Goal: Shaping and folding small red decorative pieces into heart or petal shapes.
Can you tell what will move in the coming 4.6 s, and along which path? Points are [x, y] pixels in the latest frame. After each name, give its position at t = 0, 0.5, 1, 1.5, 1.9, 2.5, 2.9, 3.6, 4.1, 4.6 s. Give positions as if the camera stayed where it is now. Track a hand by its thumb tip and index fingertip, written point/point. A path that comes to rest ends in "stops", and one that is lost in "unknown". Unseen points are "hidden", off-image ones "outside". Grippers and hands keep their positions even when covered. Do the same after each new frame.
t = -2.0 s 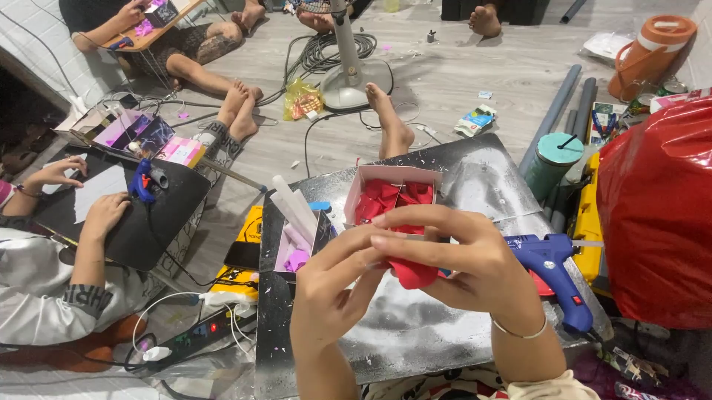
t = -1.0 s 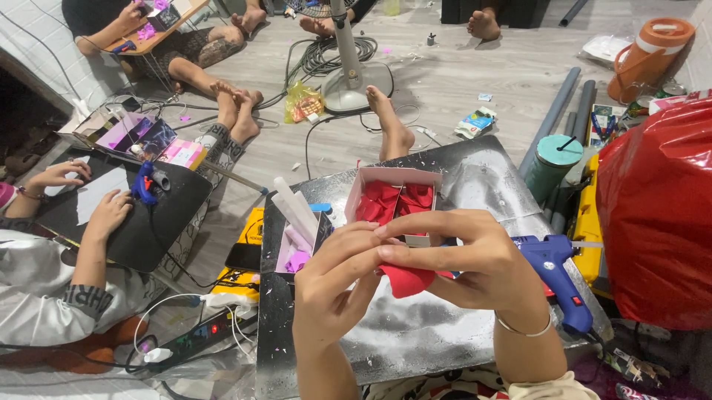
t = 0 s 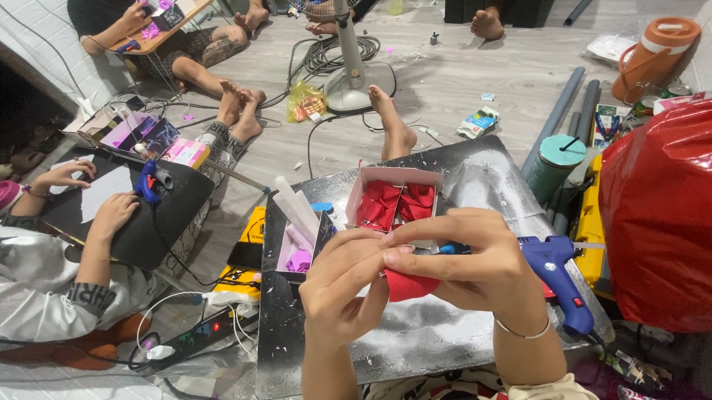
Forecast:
red fabric petal: [409, 286] [398, 279] [385, 231] [369, 231] [398, 260] [400, 260] [402, 262] [400, 263] [401, 266] [394, 236]
blue-handled scissors: [447, 251] [444, 259] [450, 237] [453, 254] [445, 260] [444, 261] [444, 261] [443, 262] [445, 265] hidden
left hand: [388, 270]/[398, 253] [395, 270]/[399, 252] [382, 240]/[382, 230] [361, 241]/[365, 225] [381, 265]/[383, 242] [378, 259]/[386, 243] [377, 258]/[383, 242] [376, 260]/[385, 244] [378, 261]/[384, 244] [390, 246]/[388, 242]
right hand: [403, 279]/[391, 264] [394, 251]/[385, 259] [403, 227]/[399, 229] [414, 268]/[398, 204] [408, 271]/[380, 237] [408, 272]/[380, 233] [407, 269]/[380, 235] [406, 272]/[379, 238] [408, 272]/[379, 240] [402, 243]/[398, 221]

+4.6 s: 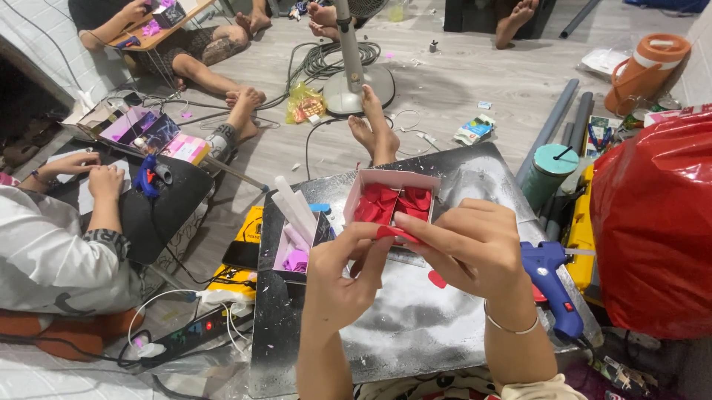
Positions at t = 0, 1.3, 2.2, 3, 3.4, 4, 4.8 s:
red fabric petal: [396, 234] [408, 273] [398, 260] [408, 278] [412, 278] [407, 282] [366, 240]
blue-handled scissors: hidden hidden hidden [445, 276] [445, 275] [445, 275] [442, 260]
left hand: [391, 245]/[390, 241] [388, 267]/[398, 249] [376, 264]/[384, 244] [386, 275]/[391, 260] [386, 275]/[396, 262] [383, 282]/[394, 259] [363, 246]/[365, 224]
right hand: [403, 242]/[401, 220] [407, 276]/[387, 242] [402, 253]/[387, 233] [405, 282]/[385, 250] [406, 272]/[390, 247] [413, 289]/[392, 242] [413, 267]/[411, 205]

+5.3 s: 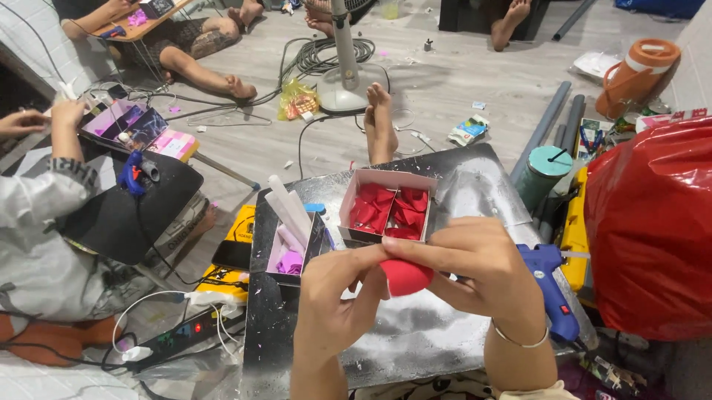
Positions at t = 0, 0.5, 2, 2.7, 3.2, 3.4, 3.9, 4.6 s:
red fabric petal: [406, 277] [393, 259] [428, 257] [445, 274] [443, 292] [436, 298] stops
blue-handled scissors: [449, 276] hidden [463, 264] [473, 275] [474, 287] [470, 292] stops
left hand: [384, 272]/[395, 258] [374, 261]/[386, 243] [273, 361]/[306, 345] [409, 354]/[361, 307] [401, 330]/[417, 277] [411, 298]/[415, 276] [410, 301]/[411, 282] [412, 299]/[419, 276]
right hand: [407, 281]/[391, 245] [408, 255]/[392, 241] [427, 266]/[407, 224] [426, 279]/[412, 243] [442, 300]/[412, 267] [436, 305]/[405, 269] [434, 301]/[402, 269] [434, 307]/[402, 269]

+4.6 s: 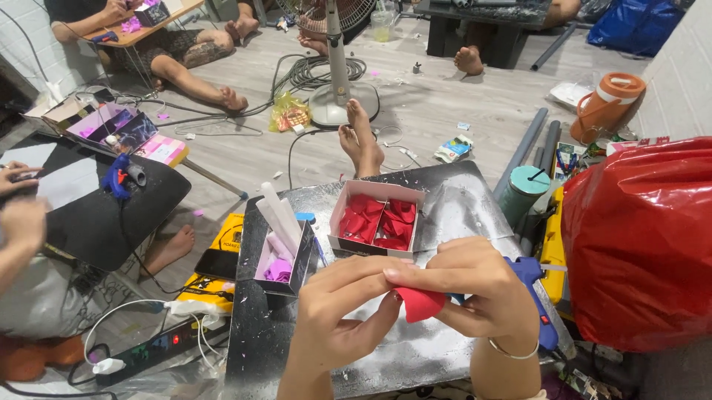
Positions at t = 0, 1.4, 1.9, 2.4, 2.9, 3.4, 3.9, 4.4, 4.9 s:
red fabric petal: [421, 303] [415, 290] [411, 275] [395, 282] [413, 295] [400, 280] [390, 266] [337, 234] [201, 217]
blue-handled scissors: [457, 298] hidden hidden [447, 287] [455, 294] [453, 282] [450, 271] [448, 261] [417, 238]
left hand: [401, 304]/[408, 281] [393, 288]/[392, 276] [390, 280]/[391, 266] [382, 287]/[388, 263] [396, 293]/[399, 277] [379, 282]/[380, 268] [374, 278]/[376, 262] [327, 248]/[323, 231] [213, 224]/[204, 221]
right hand: [421, 312]/[391, 274] [413, 295]/[388, 263] [411, 281]/[396, 252] [405, 300]/[392, 245] [407, 297]/[390, 266] [401, 290]/[386, 255] [398, 277]/[390, 250] [412, 265]/[411, 231] [403, 236]/[385, 216]

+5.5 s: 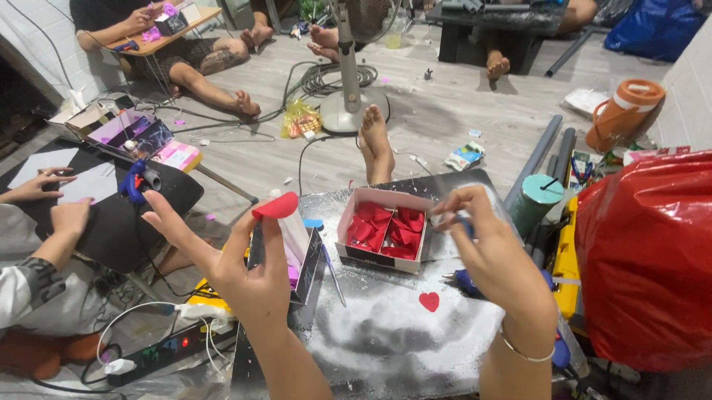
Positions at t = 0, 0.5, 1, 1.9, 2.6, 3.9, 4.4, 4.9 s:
red fabric petal: [277, 207] [332, 208] [355, 216] [351, 221] [352, 223] [411, 265] [407, 274] [406, 275]
blue-handled scissors: [462, 220] [511, 188] [499, 194] [519, 188] [473, 208] [452, 272] [449, 280] [451, 281]
left hand: [279, 219]/[268, 206] [328, 222]/[321, 209] [350, 228]/[344, 217] [346, 232]/[343, 228] [350, 232]/[347, 229] [401, 271]/[396, 253] [396, 276]/[398, 255] [392, 277]/[392, 262]
right hand: [450, 221]/[448, 210] [488, 207]/[508, 147] [478, 206]/[494, 145] [506, 182]/[526, 149] [462, 188]/[464, 171] [419, 287]/[394, 245] [419, 292]/[393, 253] [416, 286]/[390, 254]

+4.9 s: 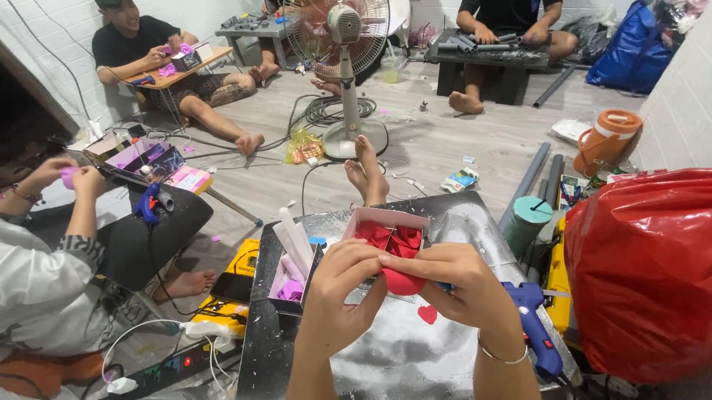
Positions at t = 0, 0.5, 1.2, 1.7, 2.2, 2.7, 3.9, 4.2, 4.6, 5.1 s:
red fabric petal: [403, 282] [400, 284] [398, 283] [396, 282] [396, 282] [394, 277] [382, 262] [397, 293] [399, 302] [368, 266]
blue-handled scissors: [444, 287] [441, 287] [439, 288] [437, 288] [436, 288] hidden hidden [430, 296] [441, 304] [449, 263]
left hand: [389, 284]/[390, 269] [389, 286]/[388, 270] [382, 285]/[386, 266] [379, 284]/[383, 267] [378, 284]/[380, 268] [378, 283]/[380, 268] [368, 266]/[371, 263] [388, 280]/[389, 282] [384, 300]/[386, 283] [364, 273]/[365, 258]
right hand: [413, 293]/[387, 262] [410, 297]/[385, 265] [410, 298]/[383, 263] [406, 296]/[381, 264] [405, 295]/[379, 261] [400, 290]/[380, 257] [416, 273]/[407, 259] [394, 290]/[379, 262] [406, 306]/[391, 279] [448, 278]/[439, 248]

